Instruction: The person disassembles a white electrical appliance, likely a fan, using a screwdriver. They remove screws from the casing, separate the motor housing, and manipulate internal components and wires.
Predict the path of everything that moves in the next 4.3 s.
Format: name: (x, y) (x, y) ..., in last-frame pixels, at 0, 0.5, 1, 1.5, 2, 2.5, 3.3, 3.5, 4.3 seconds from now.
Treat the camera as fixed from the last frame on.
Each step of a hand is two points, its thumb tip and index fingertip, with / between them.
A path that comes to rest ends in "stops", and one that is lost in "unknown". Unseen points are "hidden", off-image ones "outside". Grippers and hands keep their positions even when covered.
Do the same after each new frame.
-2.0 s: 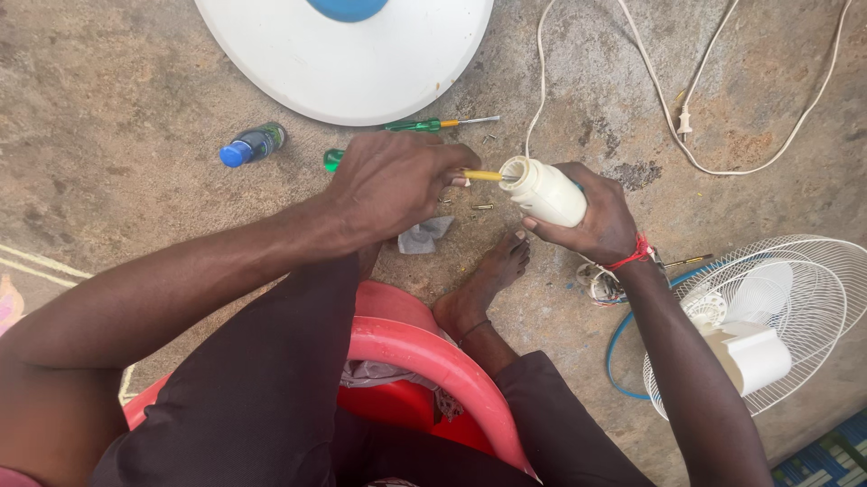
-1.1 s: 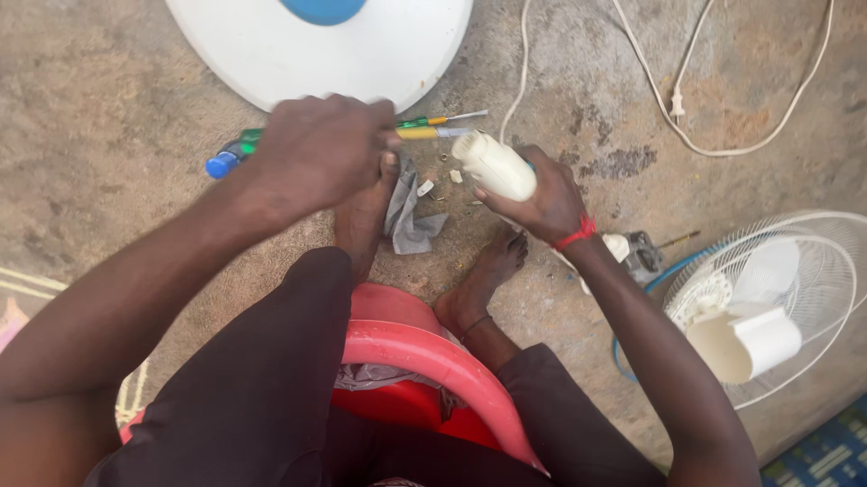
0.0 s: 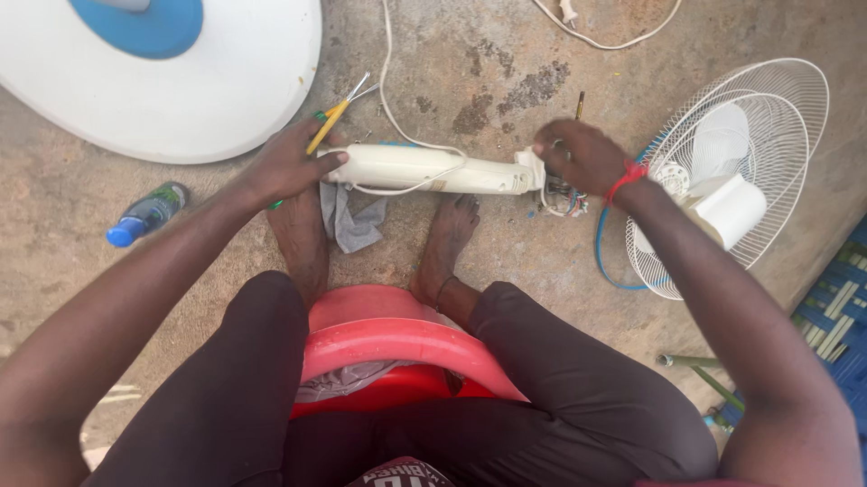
long screwdriver with green handle and yellow shaft: (321, 134) (383, 180) (464, 200) (442, 179) (440, 189) (437, 197) (418, 175) (436, 157) (473, 119)
white fan control housing with blue buttons: (427, 169) (458, 165) (448, 165) (448, 165) (448, 165) (448, 165) (448, 165) (448, 165) (470, 139)
left hand: (343, 157)/(333, 138) (372, 196)/(388, 174) (441, 223)/(438, 219) (401, 206)/(402, 187) (403, 200)/(414, 178) (407, 207)/(404, 193) (383, 195)/(400, 173) (392, 176)/(415, 152) (449, 145)/(457, 109)
right hand: (532, 148)/(538, 143) (467, 217)/(460, 207) (519, 183)/(502, 182) (479, 197)/(465, 173) (469, 204)/(450, 177) (467, 206)/(450, 192) (492, 190)/(493, 180) (493, 182)/(479, 184) (499, 163)/(481, 155)

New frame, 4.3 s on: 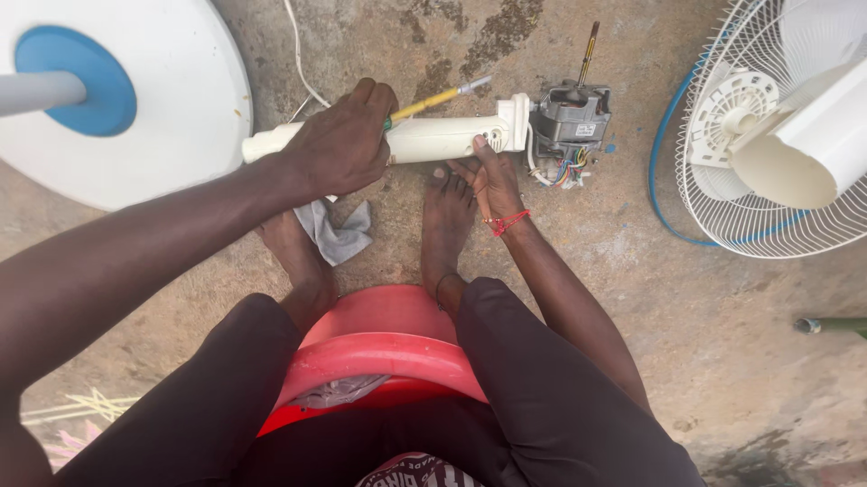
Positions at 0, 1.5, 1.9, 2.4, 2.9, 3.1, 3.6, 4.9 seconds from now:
long screwdriver with green handle and yellow shaft: (409, 111) (394, 78) (403, 32) (380, 45) (405, 95) (427, 122) (439, 134) (445, 144)
white fan control housing with blue buttons: (400, 141) (375, 118) (392, 74) (381, 74) (364, 65) (363, 66) (364, 72) (364, 92)
metal fan motor with white neck bracket: (573, 116) (564, 106) (568, 100) (549, 97) stops
left hand: (385, 149)/(388, 105) (343, 145)/(393, 97) (353, 63)/(401, 48) (342, 68)/(383, 51) (367, 100)/(401, 76) (371, 127)/(413, 108) (384, 150)/(421, 126) (399, 173)/(419, 139)
right hand: (481, 140)/(467, 132) (528, 125)/(501, 113) (522, 128)/(492, 120) (432, 152)/(437, 122) (441, 157)/(456, 118) (442, 156)/(456, 119) (442, 156)/(450, 126) (447, 159)/(462, 128)

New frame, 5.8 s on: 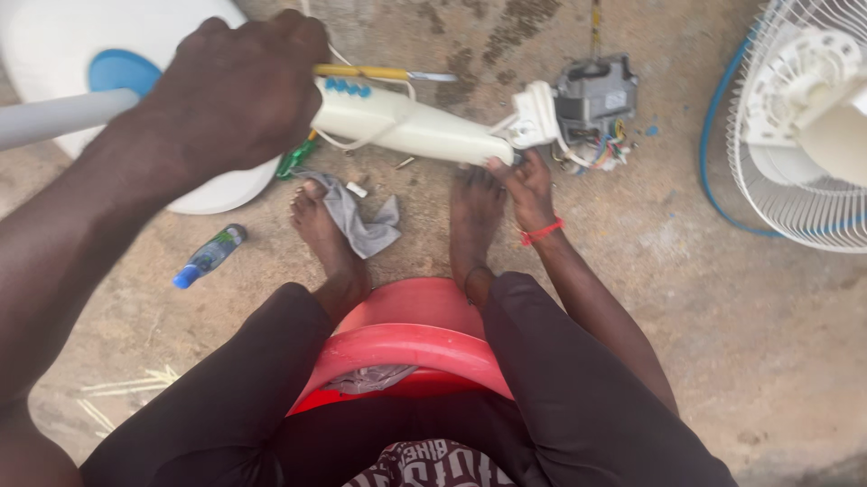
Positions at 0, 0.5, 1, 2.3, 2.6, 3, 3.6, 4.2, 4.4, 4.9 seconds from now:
long screwdriver with green handle and yellow shaft: (341, 70) (119, 112) (303, 203) (401, 213) (382, 272) (371, 336) (304, 311) (179, 343) (178, 322) (96, 337)
white fan control housing with blue buttons: (386, 119) (346, 134) (421, 172) (382, 142) (357, 170) (357, 205) (370, 222) (369, 226) (362, 216) (378, 210)
left hand: (298, 97)/(300, 70) (180, 170)/(175, 118) (332, 265)/(322, 199) (370, 180)/(390, 162) (378, 220)/(380, 235) (363, 306)/(355, 300) (263, 288)/(290, 268) (113, 416)/(117, 345) (111, 402)/(110, 328) (50, 436)/(61, 368)
right hand: (497, 165)/(502, 143) (506, 148)/(484, 129) (458, 175)/(448, 151) (401, 211)/(390, 167) (405, 248)/(389, 230) (412, 294)/(392, 290) (415, 298)/(383, 275) (387, 284)/(347, 212) (376, 264)/(336, 185) (387, 261)/(356, 177)

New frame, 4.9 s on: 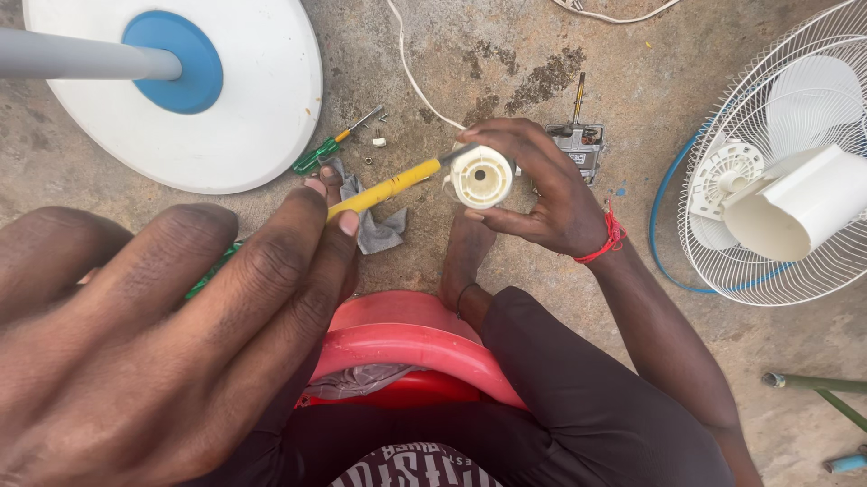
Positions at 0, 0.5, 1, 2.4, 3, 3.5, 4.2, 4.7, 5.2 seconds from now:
long screwdriver with green handle and yellow shaft: (352, 206) (345, 256) (373, 285) (345, 270) (355, 252) (288, 224) (655, 216) hidden hidden
white fan control housing with blue buttons: (480, 176) (474, 214) (467, 220) (448, 212) (442, 214) (438, 220) (457, 194) (471, 174) (468, 172)
left hand: (281, 297)/(321, 227) (237, 350)/(325, 260) (277, 368)/(327, 301) (297, 369)/(289, 258) (251, 325)/(319, 262) (308, 289)/(365, 223) (489, 112)/(507, 82) unknown
right hand: (471, 225)/(470, 143) (484, 284)/(470, 224) (473, 301)/(462, 239) (434, 271)/(459, 209) (423, 266)/(447, 204) (415, 264)/(425, 196) (421, 249)/(418, 189) (438, 200)/(453, 152) (441, 198)/(455, 139)

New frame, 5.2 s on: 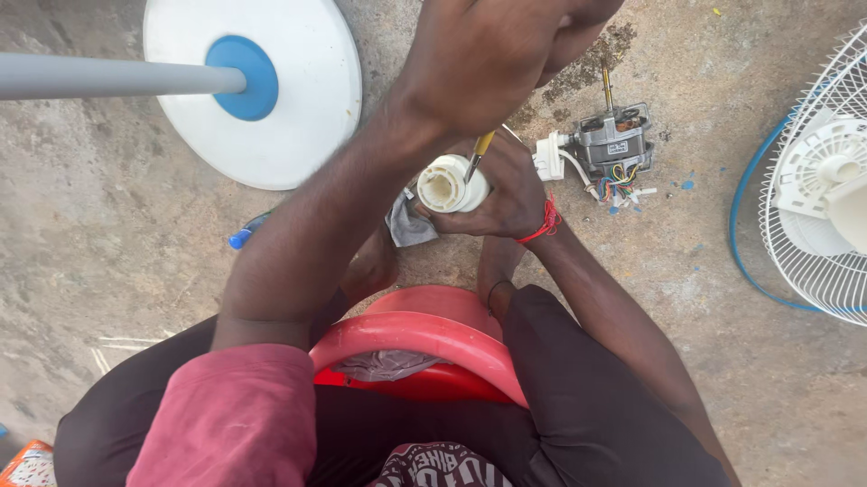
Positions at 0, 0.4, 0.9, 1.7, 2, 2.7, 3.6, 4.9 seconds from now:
long screwdriver with green handle and yellow shaft: hidden hidden (410, 49) (406, 72) (394, 29) (326, 80) (388, 58) (401, 47)
white fan control housing with blue buttons: (454, 185) (455, 183) (458, 180) (474, 106) (472, 69) (495, 146) (489, 110) (481, 111)
metal fan motor with white neck bracket: (614, 142) (614, 142) (614, 142) (614, 142) (614, 142) (633, 135) (639, 153) (639, 153)
right hand: (427, 211)/(437, 153) (443, 203)/(453, 149) (427, 202)/(426, 144) (452, 149)/(485, 53) (459, 136)/(493, 54) (483, 164)/(507, 124) (469, 123)/(503, 60) (469, 123)/(495, 81)

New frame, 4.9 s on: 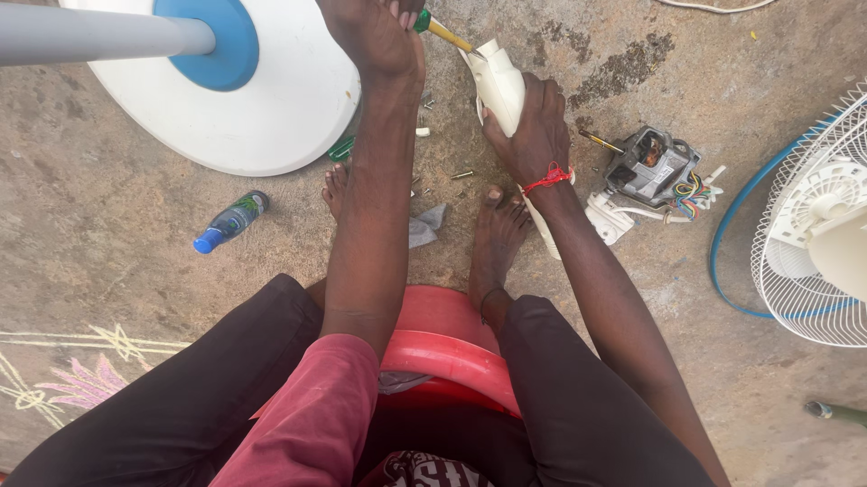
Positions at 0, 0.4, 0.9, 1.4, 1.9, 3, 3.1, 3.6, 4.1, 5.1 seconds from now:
long screwdriver with green handle and yellow shaft: (436, 28) (433, 34) (461, 52) (438, 62) (474, 78) (463, 96) (464, 89) (453, 105) (462, 111) (479, 121)
white fan control housing with blue buttons: (505, 106) (505, 102) (502, 101) (505, 104) (511, 97) (527, 155) (528, 154) (536, 165) (530, 175) (539, 174)
left hand: outside/(387, 2) outside/(372, 17) outside/(430, 43) (395, 13)/(415, 37) (437, 88)/(451, 84) (415, 132)/(448, 91) (418, 127)/(452, 88) (410, 138)/(433, 111) (447, 114)/(430, 116) (449, 156)/(471, 122)
right hand: (490, 118)/(525, 74) (488, 119)/(525, 74) (487, 119)/(526, 74) (488, 119)/(529, 77) (500, 108)/(534, 72) (509, 103)/(531, 73) (511, 99)/(536, 55) (495, 118)/(504, 69) (476, 119)/(490, 70) (496, 135)/(539, 69)

